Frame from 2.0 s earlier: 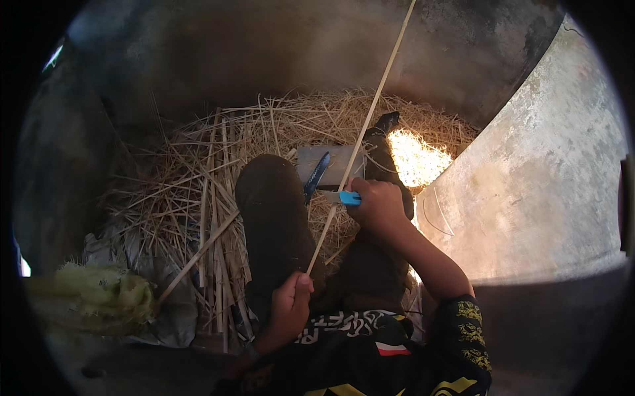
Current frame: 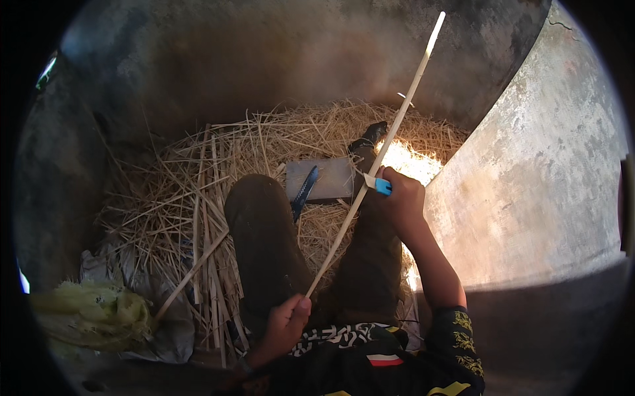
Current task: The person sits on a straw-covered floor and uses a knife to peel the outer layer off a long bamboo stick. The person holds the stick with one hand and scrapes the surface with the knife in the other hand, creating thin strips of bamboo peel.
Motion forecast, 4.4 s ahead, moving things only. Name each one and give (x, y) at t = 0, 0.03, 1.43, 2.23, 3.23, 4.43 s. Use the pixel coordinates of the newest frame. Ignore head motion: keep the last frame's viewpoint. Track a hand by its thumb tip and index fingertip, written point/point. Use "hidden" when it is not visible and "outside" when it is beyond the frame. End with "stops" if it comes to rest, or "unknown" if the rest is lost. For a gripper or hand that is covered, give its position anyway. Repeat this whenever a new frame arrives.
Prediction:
long bamboo stick: (380, 158) (378, 159) (381, 154) (346, 153) (369, 167) (342, 172)
light blue utility knife: (382, 186) (376, 197) (492, 90) (344, 198) (409, 101) (339, 190)
left hand: (305, 299)/(307, 315) (304, 300)/(307, 314) (294, 311)/(296, 328) (296, 297)/(297, 315) (301, 303)/(302, 319) (301, 297)/(307, 305)
right hand: (380, 177)/(387, 181) (374, 187)/(381, 192) (476, 99)/(475, 102) (357, 186)/(363, 185) (401, 114)/(407, 118) (350, 194)/(355, 195)

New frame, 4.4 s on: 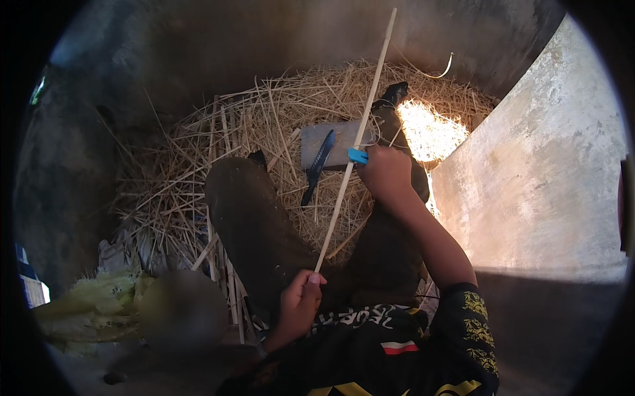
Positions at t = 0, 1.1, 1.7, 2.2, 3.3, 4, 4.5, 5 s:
long bamboo stick: (359, 137) (387, 134) (377, 139) (388, 132) (399, 155) (291, 160) (299, 156) (366, 106)
light blue utility knife: (357, 156) (388, 157) (391, 142) (429, 61) (442, 87) (399, 164) (406, 162) (338, 183)
left hand: (316, 277)/(322, 286) (317, 280)/(323, 286) (318, 282)/(322, 287) (319, 284)/(320, 291) (324, 284)/(320, 285) (300, 161)/(300, 133) (294, 171)/(291, 162) (304, 211)/(314, 219)
right hand: (369, 161)/(375, 162) (380, 161)/(385, 157) (387, 152)/(394, 149) (433, 72)/(437, 75) (448, 97)/(449, 100) (398, 173)/(405, 175) (403, 162)/(406, 160) (336, 195)/(345, 195)

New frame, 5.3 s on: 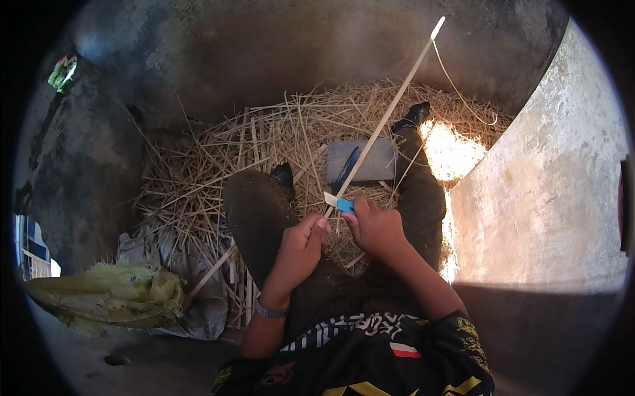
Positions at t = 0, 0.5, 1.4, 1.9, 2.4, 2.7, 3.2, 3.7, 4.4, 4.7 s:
long bamboo stick: (386, 117) (362, 101) (364, 104) (369, 107) (371, 112) (373, 119) (373, 116) (364, 113) (379, 116) (370, 102)
light blue utility knife: (344, 205) (346, 166) (342, 192) (358, 167) (357, 190) (354, 192) (356, 175) (357, 163) (373, 154) (395, 148)
right hand: (343, 217)/(358, 212) (344, 176)/(363, 172) (342, 202)/(360, 190) (358, 174)/(369, 186) (359, 198)/(370, 209) (354, 203)/(371, 202) (354, 184)/(364, 190) (354, 170)/(370, 174) (360, 154)/(363, 166) (383, 144)/(380, 156)

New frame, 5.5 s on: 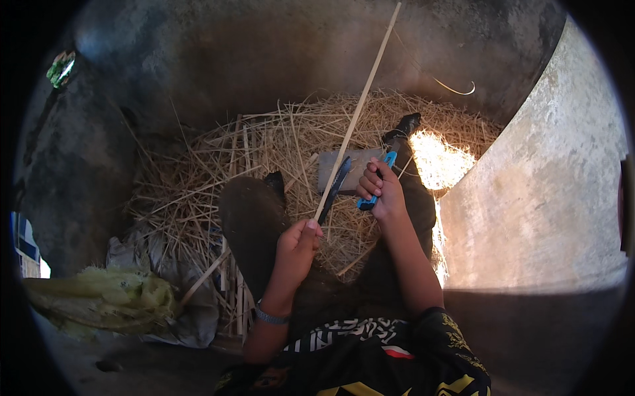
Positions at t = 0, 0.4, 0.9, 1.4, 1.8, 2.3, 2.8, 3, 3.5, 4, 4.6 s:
long bamboo stick: (358, 111) (334, 164) (348, 218) (365, 268) stops
light blue utility knife: (388, 161) (360, 198) (361, 224) stops
left hand: (314, 222)/(322, 235) (319, 202)/(331, 203) (356, 202)/(368, 213) (360, 206)/(352, 195) (340, 133)/(342, 139) (290, 121)/(286, 127) (294, 122)/(293, 131) (294, 125)/(294, 134) (294, 134)/(292, 145) (290, 129)/(287, 138) (286, 128)/(291, 134)
right hand: (365, 167)/(360, 178) (354, 208)/(363, 210) (357, 189)/(354, 187) (385, 182)/(380, 181) (312, 232)/(312, 217) (293, 221)/(289, 201) (292, 213)/(288, 199) (291, 213)/(284, 198) (304, 220)/(300, 206) (305, 223)/(304, 205) (304, 218)/(303, 199)

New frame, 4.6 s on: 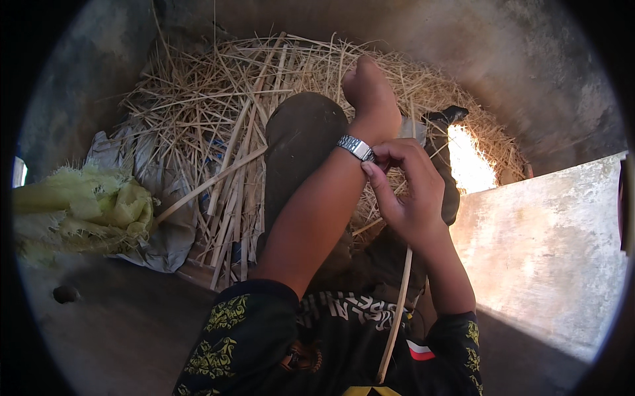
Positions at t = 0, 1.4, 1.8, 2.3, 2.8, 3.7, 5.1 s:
left hand: (366, 63)/(368, 71) (408, 110)/(385, 93) (396, 121)/(388, 101) (377, 165)/(378, 154) (368, 172)/(370, 162) (383, 173)/(383, 167) (397, 136)/(391, 135)
right hand: (370, 171)/(382, 150) (379, 154)/(390, 150) (381, 156)/(396, 161) (372, 174)/(362, 152) (369, 175)/(360, 163) (366, 168)/(371, 161) (380, 174)/(387, 168)

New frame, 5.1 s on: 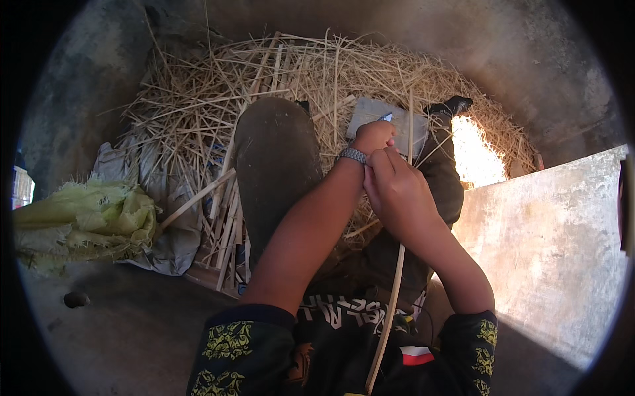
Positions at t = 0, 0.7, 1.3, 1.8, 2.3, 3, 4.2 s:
long bamboo stick: (402, 247) (402, 247) (402, 247) (402, 247) (402, 247) (402, 247) (405, 221)
light blue utility knife: (382, 186) (382, 186) (381, 177) (384, 166) (400, 156) (391, 158) hidden
left hand: (395, 132)/(388, 131) (414, 206)/(407, 184) (431, 209)/(437, 198) (402, 226)/(415, 215) (362, 203)/(390, 177) (372, 198)/(371, 183) (408, 184)/(408, 165)
right hand: (370, 174)/(377, 168) (439, 172)/(433, 177) (387, 192)/(391, 195) (383, 174)/(387, 178) (386, 160)/(391, 167) (381, 160)/(385, 164) (393, 151)/(391, 162)

